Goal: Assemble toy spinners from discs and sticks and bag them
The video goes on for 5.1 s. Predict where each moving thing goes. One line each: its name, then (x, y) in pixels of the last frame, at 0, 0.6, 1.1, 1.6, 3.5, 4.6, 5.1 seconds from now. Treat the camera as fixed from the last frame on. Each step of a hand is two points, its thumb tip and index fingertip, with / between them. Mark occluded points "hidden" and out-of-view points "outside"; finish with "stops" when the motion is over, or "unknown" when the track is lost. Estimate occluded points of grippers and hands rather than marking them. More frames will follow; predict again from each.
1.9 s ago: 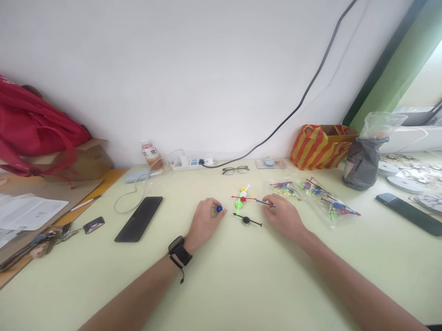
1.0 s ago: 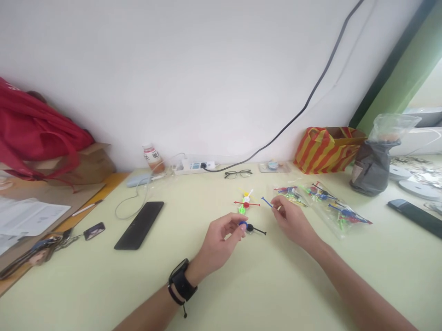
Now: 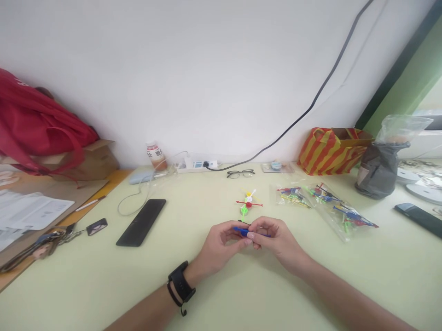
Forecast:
blue spinner disc: (243, 232) (243, 230) (243, 232) (247, 232) (231, 229) stops
blue arrow stick: (250, 234) (241, 234) (241, 235) (245, 238) (231, 229) stops
left hand: (253, 241)/(253, 231) (247, 236)/(249, 228) (248, 239)/(247, 234) (245, 234)/(246, 231) (234, 222)/(235, 215) unknown
right hand: (249, 235)/(249, 235) (251, 233)/(253, 234) (253, 233)/(253, 234) (256, 227)/(254, 218) (249, 239)/(251, 197) (288, 168)/(287, 174) (286, 178)/(285, 180)

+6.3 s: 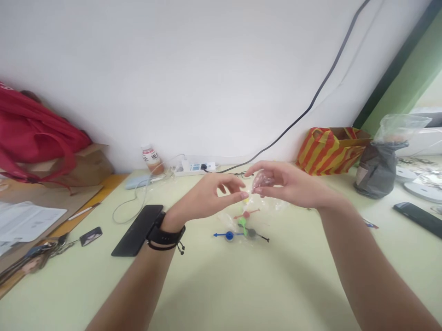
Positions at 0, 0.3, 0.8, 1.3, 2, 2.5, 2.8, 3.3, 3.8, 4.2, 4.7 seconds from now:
clear plastic bag: (253, 210) (251, 218) (247, 215) (247, 208) (240, 193) (238, 182) (240, 186) stops
left hand: (247, 195)/(246, 191) (239, 195)/(236, 197) (237, 192)/(236, 189) (229, 186)/(229, 184) (220, 175)/(218, 183) (220, 168)/(219, 175) (226, 170)/(231, 176) (230, 172)/(237, 174) (231, 173)/(241, 173) (229, 174)/(227, 160) (240, 204)/(250, 171)
right hand: (259, 192)/(248, 178) (251, 188)/(246, 179) (251, 197)/(241, 183) (250, 200)/(236, 185) (256, 183)/(256, 173) (255, 166)/(251, 178) (259, 174)/(249, 181) (269, 183)/(250, 182) (264, 181)/(241, 182) (263, 163)/(240, 180) (255, 160)/(237, 185)

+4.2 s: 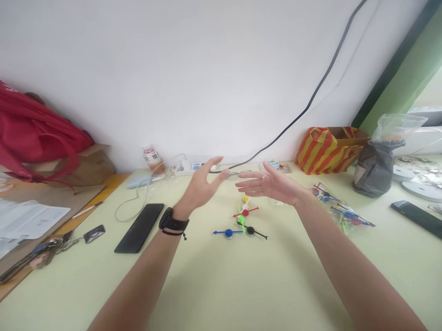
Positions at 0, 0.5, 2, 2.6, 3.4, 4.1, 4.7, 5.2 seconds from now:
yellow spinner: (245, 199) hidden (260, 166) (255, 177) (225, 200) (222, 202) (225, 202) (230, 200)
white spinner: (245, 207) (245, 207) (245, 207) (245, 207) (247, 205) (263, 187) (264, 169) (249, 178)
clear plastic bag: (239, 185) (241, 186) (233, 189) (237, 192) (232, 194) (234, 193) (238, 192) (238, 192)
left hand: (229, 173)/(227, 159) (240, 202)/(249, 170) (226, 202)/(230, 182) (230, 207)/(243, 188) (224, 201)/(236, 189) (221, 199)/(232, 188) (224, 199)/(236, 189) (228, 198)/(242, 186)
right hand: (261, 162)/(240, 179) (254, 159)/(236, 184) (263, 170)/(265, 170) (252, 178)/(254, 180) (249, 207)/(243, 207) (265, 192)/(262, 189) (264, 162)/(263, 163) (248, 171)/(246, 172)

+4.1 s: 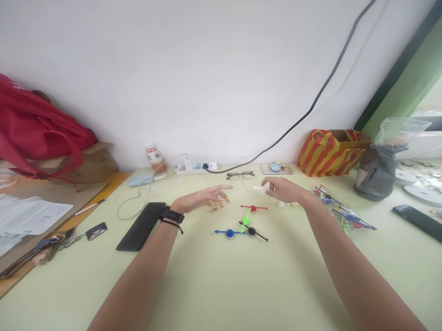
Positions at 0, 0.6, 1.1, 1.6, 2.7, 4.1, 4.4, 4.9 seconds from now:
yellow spinner: (224, 201) (227, 202) (231, 200) (233, 203) (217, 202) hidden hidden hidden
white spinner: (264, 188) (266, 170) (252, 178) (239, 192) (221, 193) hidden hidden hidden
red spinner: (253, 209) (253, 209) (253, 209) (253, 209) (253, 208) (256, 187) (261, 185) (241, 197)
clear plastic bag: (235, 193) (240, 192) (240, 192) (237, 195) (223, 193) (240, 196) (241, 195) (241, 188)
left hand: (223, 199)/(234, 188) (226, 199)/(238, 189) (230, 198)/(244, 186) (234, 200)/(248, 189) (224, 187)/(230, 192) (234, 196)/(236, 190) (233, 195)/(235, 189) (231, 184)/(234, 177)
right hand: (267, 193)/(263, 190) (267, 163)/(265, 164) (250, 171)/(249, 173) (245, 181)/(250, 184) (262, 207)/(264, 205) (263, 179)/(267, 184) (266, 176)/(273, 183) (260, 173)/(257, 175)

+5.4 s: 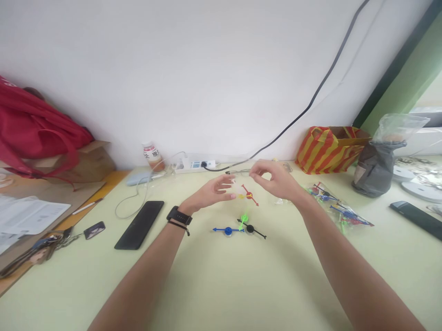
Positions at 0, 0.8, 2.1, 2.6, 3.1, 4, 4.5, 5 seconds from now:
white spinner: (233, 195) (225, 192) (225, 196) (224, 195) (225, 195) (226, 197) (227, 199) hidden
red spinner: (249, 195) (236, 193) (230, 197) (234, 196) (233, 196) hidden hidden hidden
green spinner: (244, 218) (246, 216) (243, 189) (237, 193) (236, 193) (239, 196) (240, 197) hidden
black spinner: (250, 228) (250, 228) (250, 228) (250, 228) (242, 209) (237, 184) (234, 190) (233, 194)
clear plastic bag: (244, 188) (234, 191) (236, 192) (233, 192) (232, 192) (234, 194) (234, 195) hidden
left hand: (236, 198)/(239, 179) (237, 197)/(235, 189) (240, 204)/(238, 198) (238, 200)/(236, 194) (238, 200)/(237, 194) (241, 204)/(239, 197) (242, 205)/(239, 203) unknown
right hand: (253, 178)/(251, 182) (256, 214)/(250, 215) (250, 174)/(247, 170) (245, 213)/(244, 210) (243, 203)/(242, 205) (243, 180)/(239, 183) (244, 184)/(236, 187) (240, 183)/(237, 186)

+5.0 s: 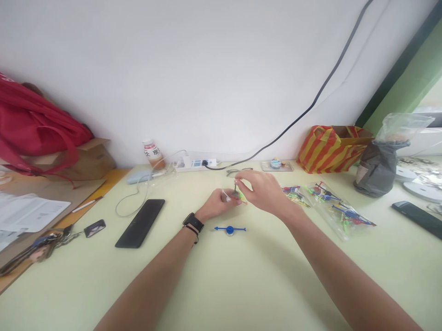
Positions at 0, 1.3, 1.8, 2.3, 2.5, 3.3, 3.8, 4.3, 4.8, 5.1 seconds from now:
blue spinner disc: (230, 230) (246, 173) (243, 188) (244, 194) (243, 197) (248, 219) (251, 231) (251, 233) (254, 239) (254, 239)
blue arrow stick: (229, 229) (246, 175) (243, 187) (244, 192) (243, 197) (248, 219) (252, 233) (252, 235) (255, 240) (255, 241)
yellow spinner: hidden hidden hidden hidden hidden (240, 225) (242, 240) (243, 240) (242, 245) (243, 246)
white spinner: hidden (227, 197) (228, 198) (228, 200) (228, 200) (233, 221) (235, 233) (236, 235) stops
red spinner: hidden (240, 202) (241, 203) (243, 209) (244, 212) (248, 225) (251, 241) (252, 243) (248, 240) (246, 239)
green spinner: hidden (239, 196) (239, 197) (239, 203) (240, 206) (241, 220) (244, 242) (244, 244) (244, 248) (245, 248)
black spinner: (235, 193) (234, 192) (234, 192) (235, 194) (235, 193) (242, 208) (244, 218) (245, 220) (243, 232) (242, 234)
clear plastic bag: hidden (236, 193) (237, 194) (237, 195) (237, 196) (242, 216) (245, 229) stops
right hand: (242, 182)/(238, 185) (259, 167)/(256, 170) (248, 179)/(241, 186) (250, 184)/(243, 191) (246, 184)/(245, 192) (253, 197)/(250, 203) (253, 219)/(251, 213) (253, 223)/(250, 213) (249, 229)/(245, 216) (254, 221)/(247, 212)

